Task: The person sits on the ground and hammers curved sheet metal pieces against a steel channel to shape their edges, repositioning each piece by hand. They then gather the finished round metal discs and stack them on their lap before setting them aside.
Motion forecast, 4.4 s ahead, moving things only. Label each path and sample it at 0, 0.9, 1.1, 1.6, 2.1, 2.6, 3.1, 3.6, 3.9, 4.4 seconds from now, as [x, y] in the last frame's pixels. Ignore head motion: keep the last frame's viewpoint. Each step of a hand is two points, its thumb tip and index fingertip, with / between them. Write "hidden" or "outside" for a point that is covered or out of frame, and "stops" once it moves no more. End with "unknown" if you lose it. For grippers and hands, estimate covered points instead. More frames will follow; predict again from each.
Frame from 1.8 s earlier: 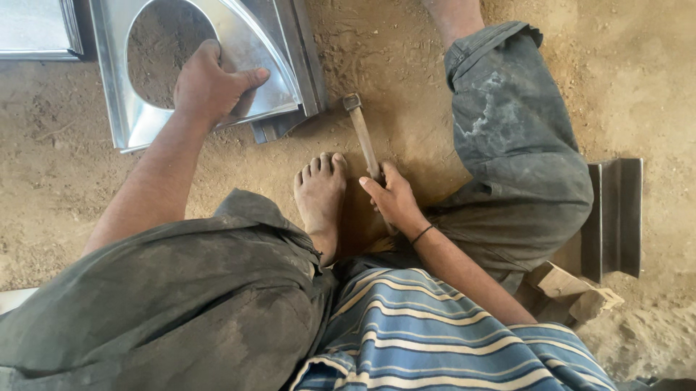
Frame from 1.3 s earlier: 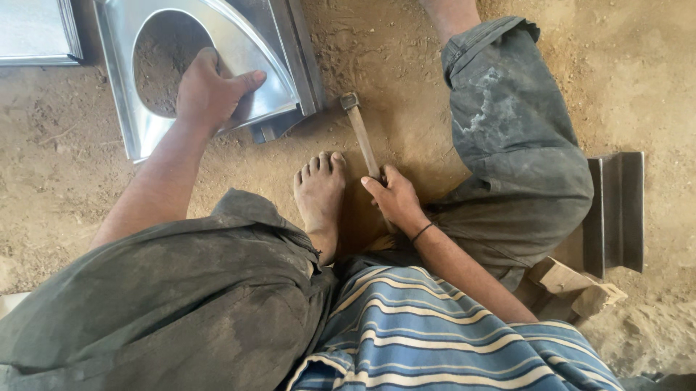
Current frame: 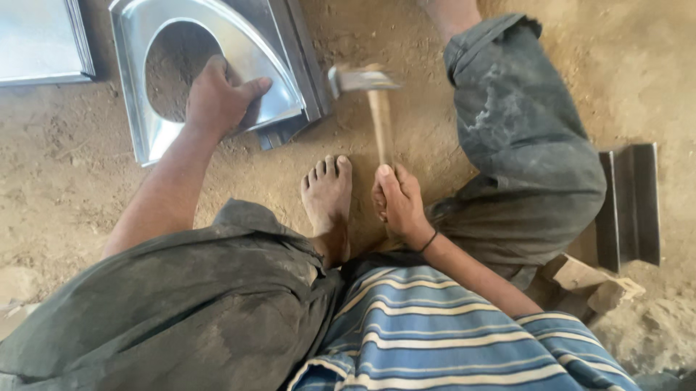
metal hammer with wooden handle: [382, 133] [367, 123] [348, 143] [374, 134] [352, 132] [373, 146] [358, 131] [340, 147] [343, 147] [374, 137]
left hand: [267, 85]/[232, 86] [266, 93]/[232, 88] [266, 94]/[231, 90] [270, 102]/[234, 96] [276, 112]/[239, 103] [274, 120]/[238, 105] [279, 128]/[243, 113] [278, 137]/[242, 117] [280, 143]/[244, 114] [280, 150]/[248, 126]
right hand: [380, 168]/[379, 188] [373, 163]/[370, 184] [367, 166]/[366, 187] [374, 161]/[373, 185] [365, 169]/[367, 191] [368, 169]/[365, 189] [367, 172]/[366, 197] [364, 174]/[363, 195] [362, 172]/[363, 196] [374, 167]/[371, 191]

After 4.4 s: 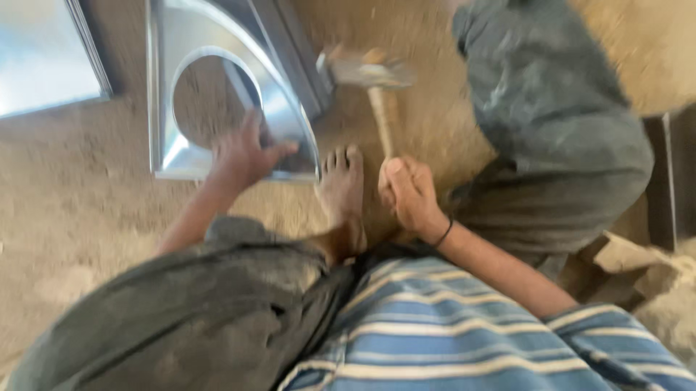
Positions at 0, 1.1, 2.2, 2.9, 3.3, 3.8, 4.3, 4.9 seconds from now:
quarter-circle sheet metal piece with round hole: [248, 63] [249, 63] [252, 72] [253, 78] [253, 79] [246, 74] [240, 81] [234, 77]
metal hammer with wooden handle: [384, 125] [359, 144] [360, 123] [356, 129] [383, 141] [347, 146] [375, 136] [374, 133]
left hand: [293, 146]/[261, 125] [298, 159]/[265, 126] [297, 172]/[266, 130] [298, 173]/[267, 134] [301, 180]/[281, 141] [298, 182]/[270, 142] [299, 150]/[274, 136] [296, 117]/[271, 109]
right hand: [385, 156]/[385, 180] [371, 170]/[377, 189] [376, 163]/[377, 185] [372, 169]/[377, 191] [380, 169]/[381, 198] [360, 169]/[367, 188] [363, 156]/[376, 168] [367, 149]/[381, 155]

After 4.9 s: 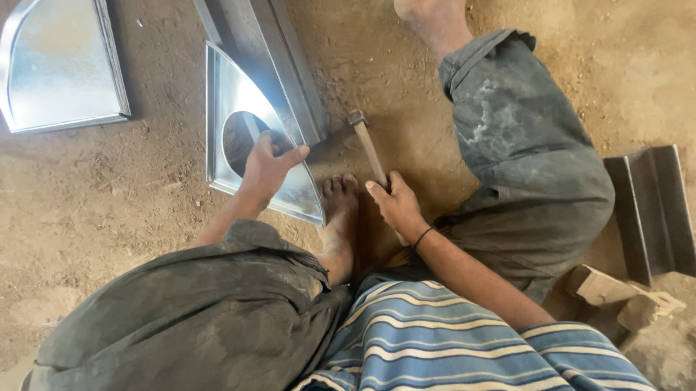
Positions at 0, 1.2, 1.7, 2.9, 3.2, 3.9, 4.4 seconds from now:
quarter-circle sheet metal piece with round hole: [256, 112] [258, 115] [257, 119] [256, 126] [256, 128] [258, 133] [258, 139]
metal hammer with wooden handle: [375, 166] [356, 168] [389, 159] [360, 154] [356, 158] [364, 147] [364, 173]
left hand: [307, 148]/[285, 141] [320, 161]/[297, 155] [320, 165]/[296, 160] [320, 184]/[298, 166] [316, 190]/[287, 166] [313, 197]/[313, 177] [313, 208]/[316, 186]
right hand: [369, 180]/[381, 186] [367, 191]/[365, 206] [379, 181]/[375, 204] [372, 183]/[371, 210] [366, 189]/[366, 210] [376, 185]/[374, 211] [367, 189]/[367, 212]

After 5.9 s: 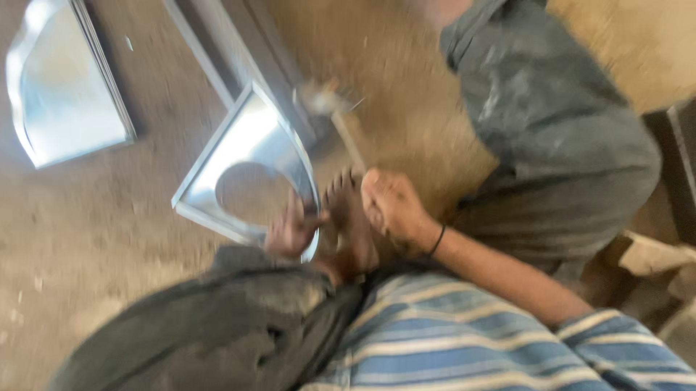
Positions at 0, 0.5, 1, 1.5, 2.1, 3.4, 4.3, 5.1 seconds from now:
quarter-circle sheet metal piece with round hole: [252, 155] [255, 157] [256, 157] [236, 154] [250, 168] [249, 175] [245, 184] [248, 187]
metal hammer with wooden handle: [352, 147] [349, 166] [357, 163] [370, 160] [381, 153] [349, 153] [356, 152] [354, 139]
left hand: [328, 212]/[298, 195] [328, 213]/[294, 192] [328, 213]/[296, 193] [240, 109]/[215, 95] [253, 104]/[243, 121] [264, 115]/[249, 132] [271, 121]/[254, 135] [278, 135]/[260, 148]
right hand: [370, 180]/[374, 208] [362, 181]/[371, 211] [363, 177]/[374, 204] [366, 177]/[379, 179] [375, 172]/[389, 176] [364, 170]/[370, 196] [362, 172]/[367, 193] [366, 165]/[369, 192]

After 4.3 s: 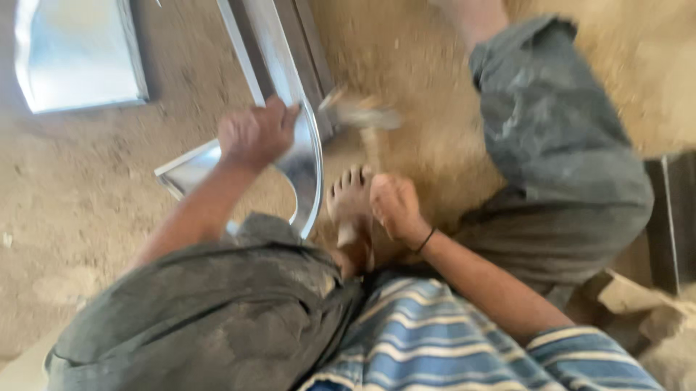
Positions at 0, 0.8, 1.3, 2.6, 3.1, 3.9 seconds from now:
quarter-circle sheet metal piece with round hole: [259, 165] [261, 169] [262, 173] [245, 166] [39, 277] [66, 375]
metal hammer with wooden handle: [374, 152] [375, 139] [373, 147] [389, 144] [383, 137] [385, 153]
left hand: [297, 107]/[276, 119] [301, 123]/[279, 132] [302, 120]/[282, 131] [263, 146]/[241, 132] [28, 269]/outside [71, 252]/[11, 251]
right hand: [377, 172]/[378, 194] [382, 166]/[380, 192] [377, 166]/[376, 194] [381, 141]/[373, 171] [369, 133]/[362, 161] [361, 145]/[371, 121]

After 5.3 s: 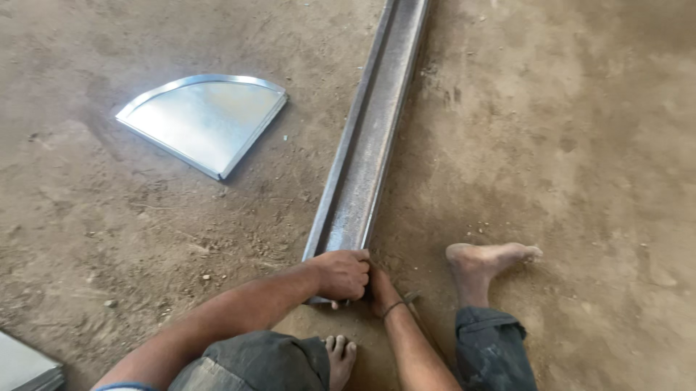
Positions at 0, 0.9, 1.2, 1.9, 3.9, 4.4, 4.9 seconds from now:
long steel channel rail: [375, 130] [365, 139] [371, 151] [392, 151] hidden hidden hidden
left hand: [339, 298]/[342, 293] [273, 279]/[290, 252] [285, 228]/[282, 234] [334, 245]/[332, 259] unknown
right hand: [363, 243]/[343, 252] [307, 252]/[328, 253] [304, 253]/[325, 253] [341, 270]/[364, 274] outside outside outside

